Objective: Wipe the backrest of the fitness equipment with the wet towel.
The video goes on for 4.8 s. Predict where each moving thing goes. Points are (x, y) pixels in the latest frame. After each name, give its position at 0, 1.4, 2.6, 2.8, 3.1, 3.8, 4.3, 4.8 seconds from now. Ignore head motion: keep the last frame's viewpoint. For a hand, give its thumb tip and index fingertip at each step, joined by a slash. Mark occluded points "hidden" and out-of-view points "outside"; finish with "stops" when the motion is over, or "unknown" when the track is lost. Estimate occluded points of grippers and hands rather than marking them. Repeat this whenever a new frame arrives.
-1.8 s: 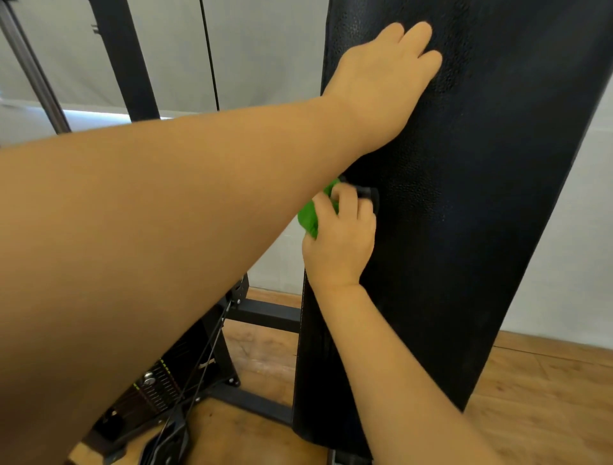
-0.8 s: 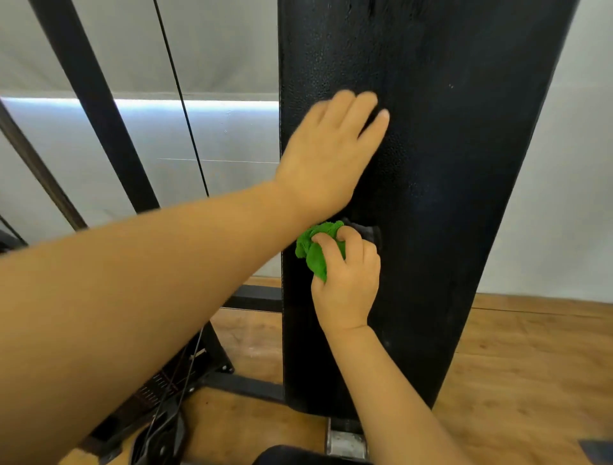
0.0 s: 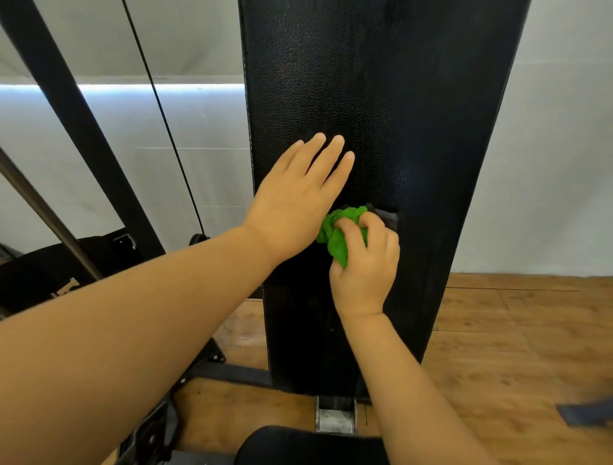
green and dark gray towel: (352, 229) (425, 254) (416, 313) (412, 321) (401, 351) (372, 334) (347, 317) (328, 331)
left hand: (316, 194)/(340, 150) (311, 206)/(333, 162) (320, 263)/(347, 222) (310, 289)/(343, 252) (314, 283)/(353, 253) (304, 274)/(343, 254) (290, 260)/(322, 247) (287, 256)/(315, 246)
right hand: (344, 234)/(341, 216) (415, 273)/(415, 246) (400, 335)/(403, 309) (395, 343)/(399, 317) (385, 373)/(388, 348) (359, 353)/(363, 328) (338, 330)/(340, 310) (321, 345)/(318, 326)

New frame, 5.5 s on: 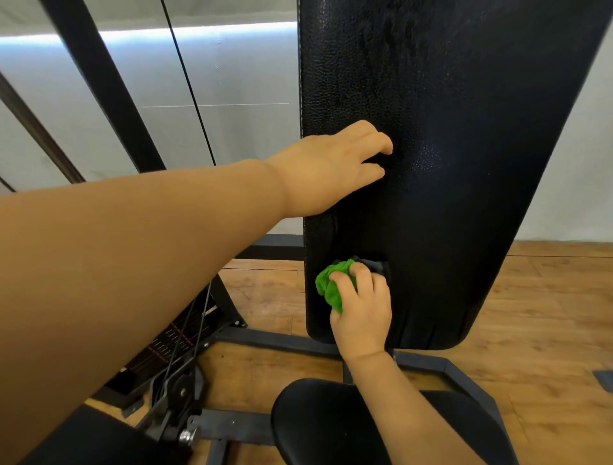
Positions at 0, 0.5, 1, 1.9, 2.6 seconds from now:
green and dark gray towel: (345, 280) (310, 217) (314, 310) (334, 303) (316, 319)
left hand: (334, 180)/(370, 165) (348, 170)/(377, 159) (344, 170)/(372, 161) (341, 244)/(346, 240) (338, 245)/(350, 238)
right hand: (337, 302)/(334, 274) (310, 214)/(312, 203) (304, 328)/(300, 306) (334, 311)/(322, 297) (311, 326)/(304, 318)

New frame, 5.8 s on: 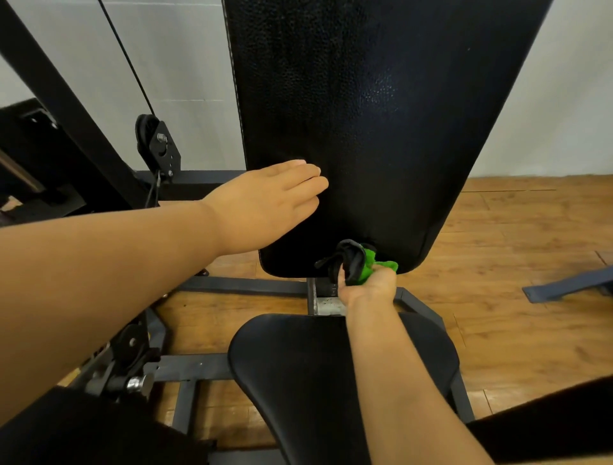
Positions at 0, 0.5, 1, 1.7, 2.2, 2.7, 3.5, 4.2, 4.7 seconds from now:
green and dark gray towel: hidden hidden (433, 213) (378, 187) (365, 247) (437, 136) outside outside outside

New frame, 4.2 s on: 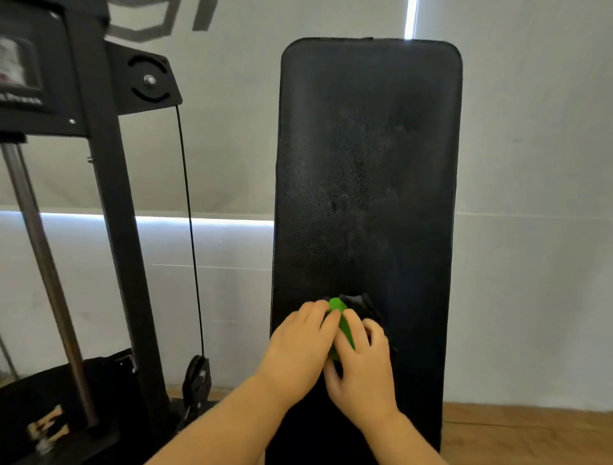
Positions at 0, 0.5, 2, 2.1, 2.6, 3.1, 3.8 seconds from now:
green and dark gray towel: (344, 316) (350, 264) (332, 47) (335, 46) (410, 57) (413, 107) (425, 119)
left hand: (323, 366)/(338, 328) (335, 278)/(341, 258) (299, 50)/(302, 53) (300, 54)/(304, 56) (390, 64)/(394, 46) (392, 117)/(399, 100) (405, 122)/(409, 109)
right hand: (326, 359)/(327, 320) (346, 288)/(334, 267) (315, 73)/(302, 34) (320, 80)/(303, 38) (418, 90)/(396, 51) (423, 140)/(398, 105) (438, 145)/(420, 103)

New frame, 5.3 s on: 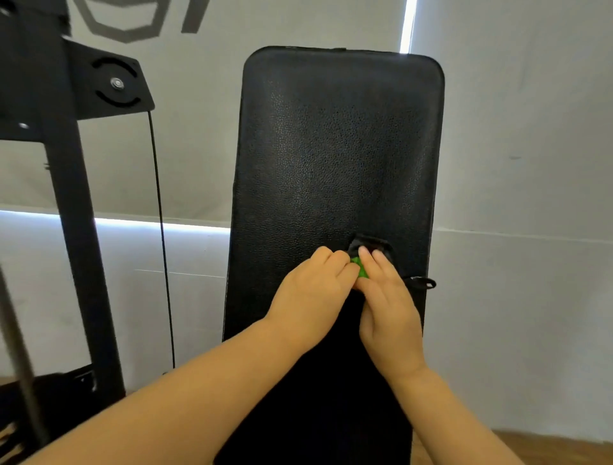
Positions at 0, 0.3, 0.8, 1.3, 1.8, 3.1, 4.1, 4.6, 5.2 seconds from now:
green and dark gray towel: (364, 264) (310, 171) (278, 250) (258, 204) (248, 179) (324, 321) (392, 306) (367, 420) (317, 319)
left hand: (341, 280)/(346, 277) (283, 191)/(288, 192) (256, 268)/(263, 254) (244, 224)/(248, 216) (233, 202)/(237, 200) (311, 341)/(321, 328) (374, 325)/(383, 313) (355, 445)/(364, 427) (297, 338)/(305, 328)
right hand: (368, 282)/(352, 268) (322, 197)/(308, 174) (279, 270)/(269, 255) (268, 217)/(258, 207) (256, 200)/(244, 178) (330, 338)/(323, 319) (407, 324)/(386, 315) (368, 441)/(357, 416) (326, 345)/(314, 327)

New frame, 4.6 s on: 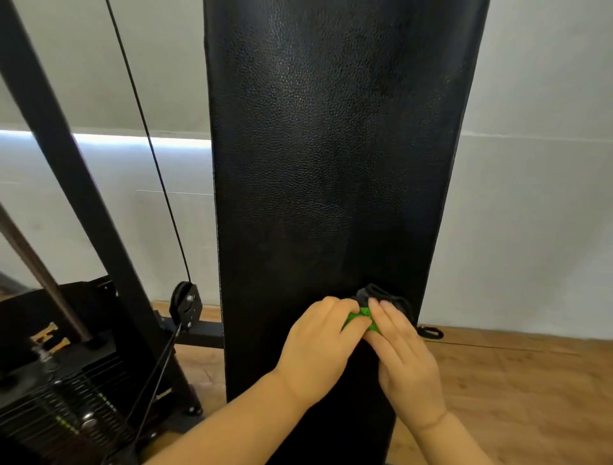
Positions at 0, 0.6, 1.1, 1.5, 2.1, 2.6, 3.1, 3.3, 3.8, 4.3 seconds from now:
green and dark gray towel: (372, 313) (320, 213) (273, 337) (238, 200) (244, 305) (293, 256) (295, 349) (290, 369) (242, 306) (254, 380)
left hand: (358, 334)/(369, 319) (298, 234)/(307, 224) (263, 356)/(272, 343) (221, 225)/(231, 211) (235, 322)/(240, 310) (273, 284)/(281, 270) (280, 364)/(285, 355) (277, 386)/(283, 374) (227, 330)/(231, 313) (245, 403)/(250, 389)
right hand: (372, 331)/(361, 309) (329, 239)/(316, 222) (283, 362)/(265, 340) (252, 218)/(238, 205) (248, 322)/(240, 304) (297, 271)/(289, 264) (296, 363)/(292, 347) (292, 387)/(286, 367) (247, 321)/(240, 314) (257, 402)/(249, 387)

